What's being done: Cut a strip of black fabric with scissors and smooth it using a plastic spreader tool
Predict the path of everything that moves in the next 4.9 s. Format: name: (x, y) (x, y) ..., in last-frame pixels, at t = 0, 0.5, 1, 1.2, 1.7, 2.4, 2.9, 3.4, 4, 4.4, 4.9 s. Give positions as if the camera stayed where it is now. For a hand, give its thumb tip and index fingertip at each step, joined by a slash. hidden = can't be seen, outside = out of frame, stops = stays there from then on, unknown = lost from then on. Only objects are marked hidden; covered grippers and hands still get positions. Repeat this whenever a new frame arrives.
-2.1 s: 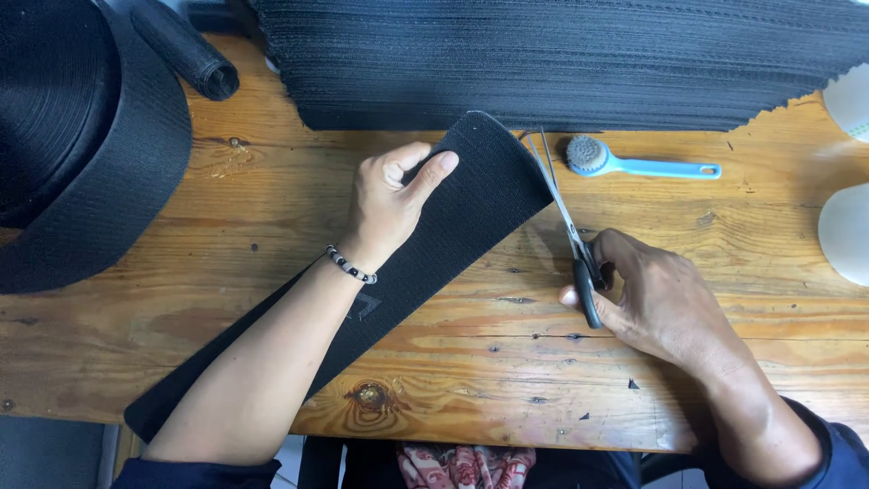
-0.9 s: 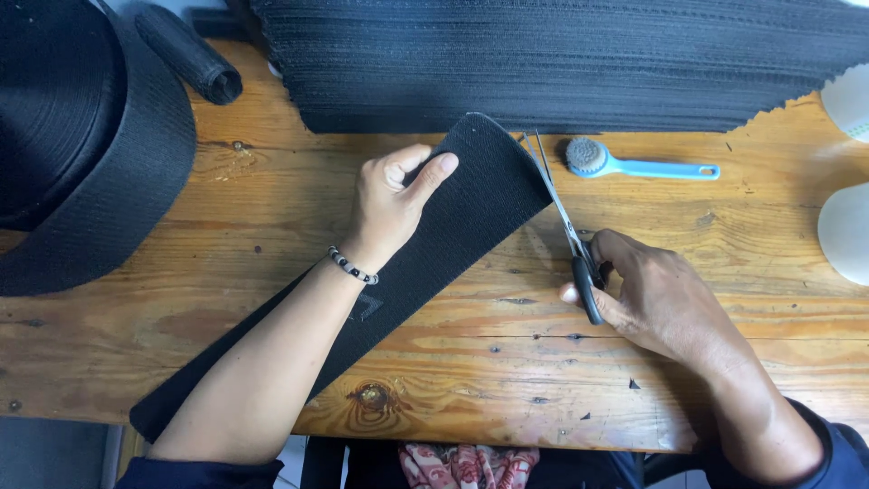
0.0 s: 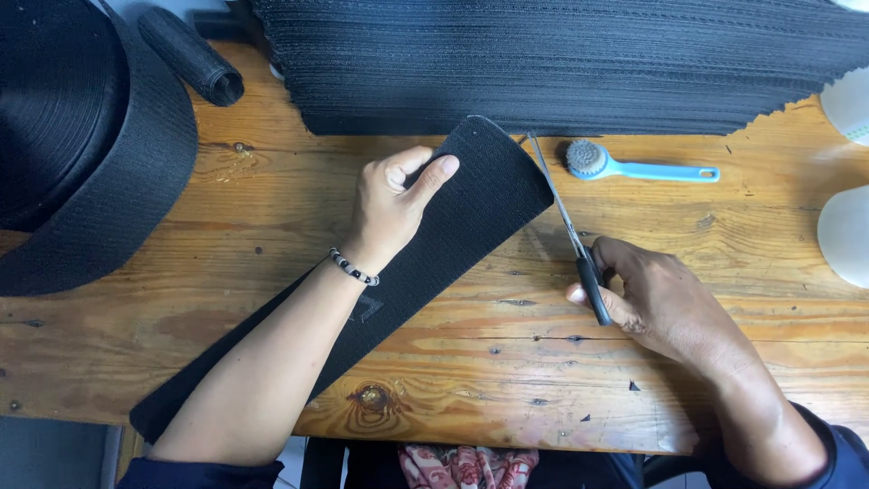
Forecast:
black-handled scissors: (576, 242) (576, 241) (587, 238) (601, 214) (599, 213) (597, 220) (621, 217) (601, 228) (641, 215) stops
left hand: (451, 160)/(411, 194) (452, 161)/(411, 193) (451, 159)/(406, 193) (451, 160)/(406, 193) (456, 163)/(410, 194) (457, 164)/(411, 194) (455, 162)/(410, 193) (453, 161)/(408, 192) (455, 163)/(409, 192) (455, 165)/(418, 196) (463, 158)/(448, 195)
right hand: (573, 293)/(597, 291) (579, 296)/(594, 293) (593, 284)/(597, 287) (606, 270)/(613, 274) (596, 263)/(611, 258) (615, 282)/(625, 264) (628, 270)/(630, 269) (623, 280)/(646, 269) (686, 221)/(710, 200) (555, 154)/(553, 153) (540, 169)/(543, 169)

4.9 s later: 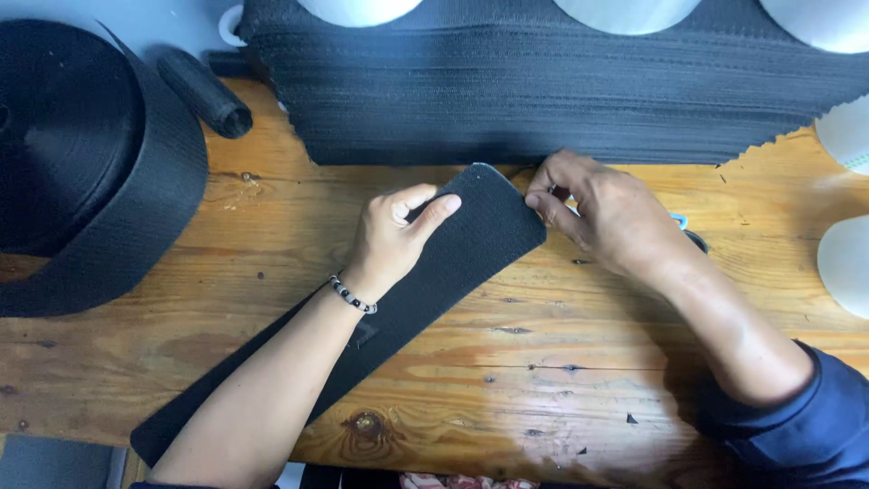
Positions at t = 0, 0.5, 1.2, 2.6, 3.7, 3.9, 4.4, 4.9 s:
black-handled scissors: (690, 240) (690, 240) (690, 240) (690, 240) (708, 187) (721, 193) (757, 213) (757, 213)
light blue plastic brush: (675, 220) (675, 220) (675, 220) (621, 207) (695, 195) (691, 184) (642, 211) (761, 160)
left hand: (456, 190)/(442, 225) (453, 192)/(423, 230) (452, 194)/(431, 231) (454, 200)/(426, 227) (454, 197)/(410, 224) (443, 190)/(401, 220) (401, 167)/(378, 199) (411, 170)/(391, 200)
right hand: (532, 200)/(535, 200) (546, 190)/(544, 177) (535, 200)/(540, 196) (518, 199)/(508, 139) (708, 209)/(725, 184) (710, 194)/(721, 188) (682, 220)/(670, 215) (778, 173)/(789, 162)

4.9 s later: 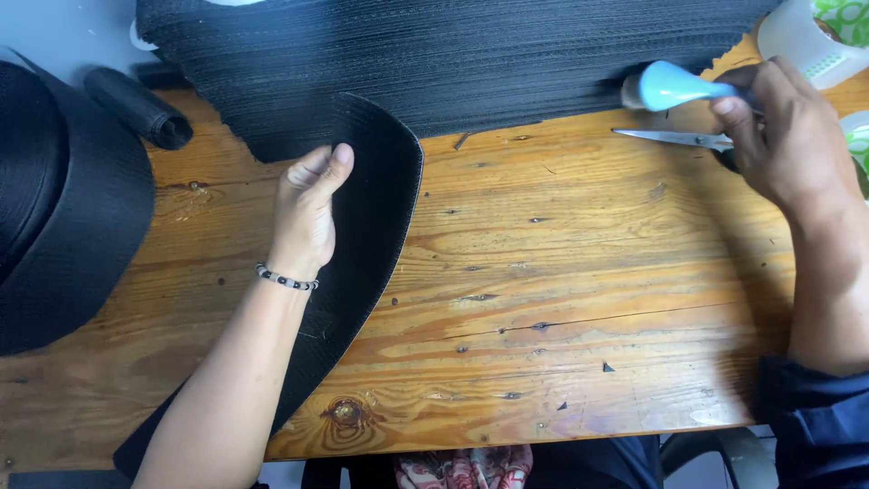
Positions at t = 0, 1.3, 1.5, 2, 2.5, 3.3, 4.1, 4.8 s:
light blue plastic brush: (706, 90) (630, 256) (624, 153) (486, 216) (437, 139) (680, 250) (566, 126) (532, 237)
left hand: (348, 151)/(332, 183) (337, 149)/(317, 185) (332, 149)/(321, 181) (324, 142)/(337, 149) (323, 136)/(335, 147) (329, 145)/(339, 150) (377, 161)/(346, 195) (375, 161)/(341, 193)
right hand: (719, 98)/(729, 86) (639, 249)/(620, 262) (643, 156)/(621, 141) (485, 204)/(489, 224) (421, 150)/(420, 136) (697, 243)/(690, 255) (570, 136)/(575, 114) (537, 230)/(550, 250)

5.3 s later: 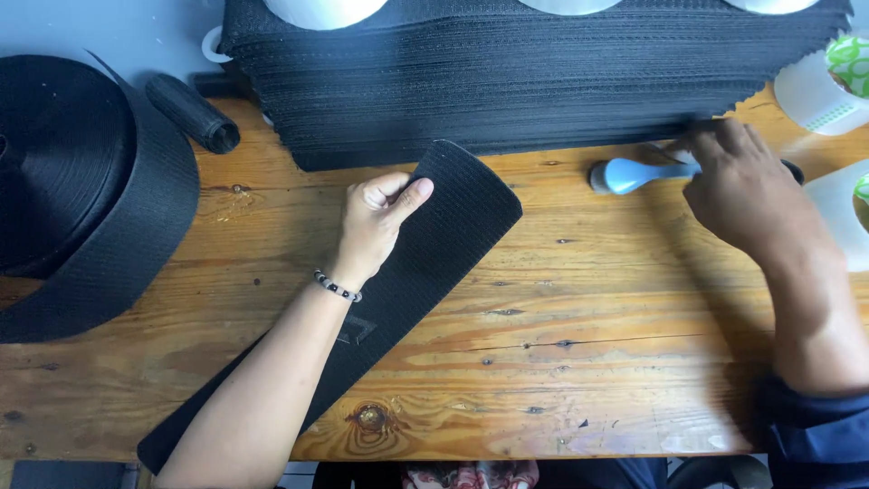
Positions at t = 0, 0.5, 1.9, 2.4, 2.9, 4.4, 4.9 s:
black fabric strip with embossed logo: (357, 323) (361, 333) (528, 230) (523, 231) (525, 231) (457, 245) (436, 256)
left hand: (429, 184)/(385, 213) (451, 197)/(442, 217) (323, 239)/(327, 210) (316, 235)/(313, 203) (317, 232)/(307, 201) (260, 234)/(256, 212) (236, 245)/(232, 225)
right hand: (709, 185)/(681, 147) (494, 216)/(505, 223) (741, 202)/(727, 207) (730, 217)/(743, 217) (732, 224)/(745, 219) (657, 233)/(692, 252) (637, 245)/(663, 272)

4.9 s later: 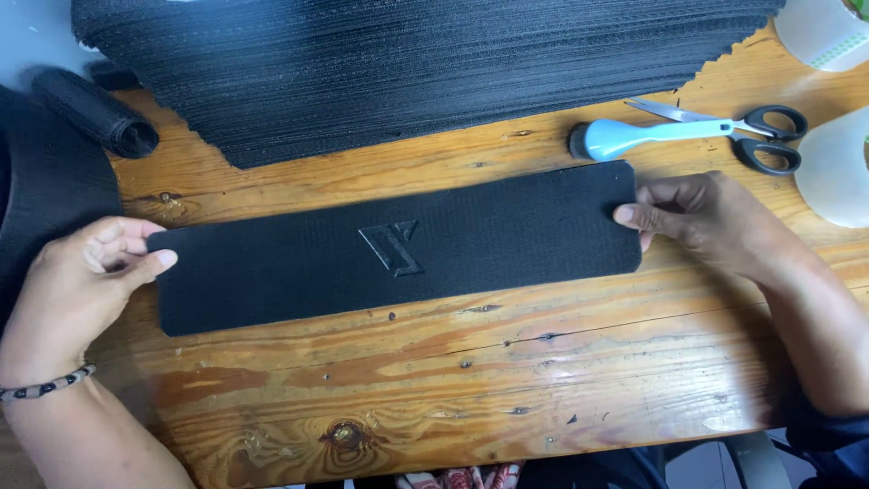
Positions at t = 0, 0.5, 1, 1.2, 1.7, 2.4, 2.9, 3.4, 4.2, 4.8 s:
black fabric strip with embossed logo: (396, 250) (398, 254) (391, 260) (352, 278) (314, 298) (311, 284) (312, 281) (303, 278) (309, 284) (311, 280)
light blue plastic brush: (652, 133) (652, 133) (652, 133) (652, 133) (652, 133) (652, 133) (652, 133) (652, 133) (568, 226) (611, 149)
left hand: (171, 259)/(163, 236) (178, 268)/(167, 247) (165, 269)/(162, 224) (299, 252)/(296, 201) (473, 217)/(468, 218) (474, 212)/(466, 216) (478, 222)/(470, 225) (476, 221)/(468, 221) (478, 223)/(474, 205) (477, 225)/(475, 212)
right hand: (619, 216)/(648, 244) (616, 215)/(648, 245) (609, 219)/(640, 249) (569, 230)/(598, 260) (532, 259)/(548, 275) (540, 244)/(545, 249) (544, 238)/(552, 250) (541, 233)/(551, 249) (596, 230)/(574, 211) (620, 148)/(623, 140)

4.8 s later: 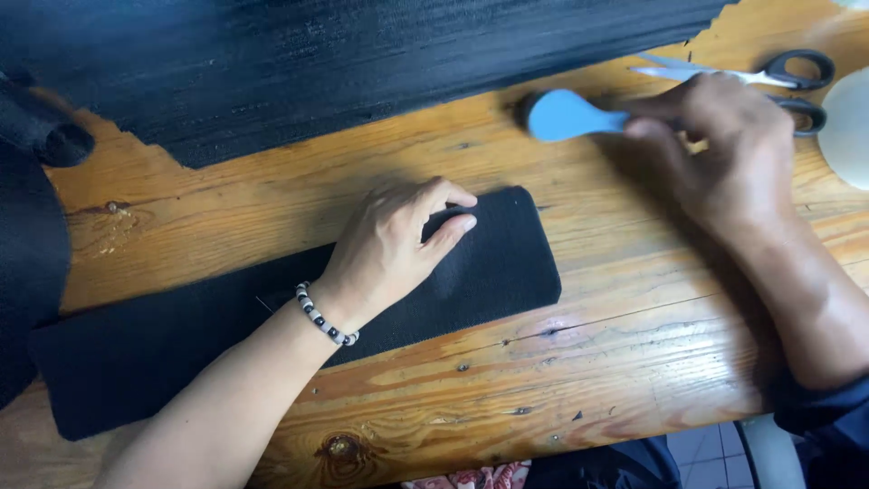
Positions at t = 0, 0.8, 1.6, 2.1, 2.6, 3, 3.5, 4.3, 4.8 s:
black fabric strip with embossed logo: (288, 302) (287, 291) (286, 297) (281, 297) (271, 315) (289, 308) (290, 302) stops
light blue plastic brush: (618, 122) (624, 123) (588, 227) (595, 125) (567, 98) (621, 84) (623, 104) (606, 136) (603, 180)
left hand: (470, 222)/(467, 207) (471, 218)/(464, 206) (472, 220)/(465, 204) (467, 223)/(462, 208) (419, 183)/(421, 177) (458, 216)/(458, 196) (478, 224)/(470, 212) (488, 243)/(466, 209) (487, 241)/(464, 206)
right hand: (629, 122)/(632, 111) (649, 114)/(654, 116) (608, 212)/(601, 210) (662, 113)/(653, 95) (635, 60)/(582, 80) (731, 1)/(674, 39) (702, 59)/(646, 80) (657, 83)/(628, 111) (636, 141)/(618, 154)

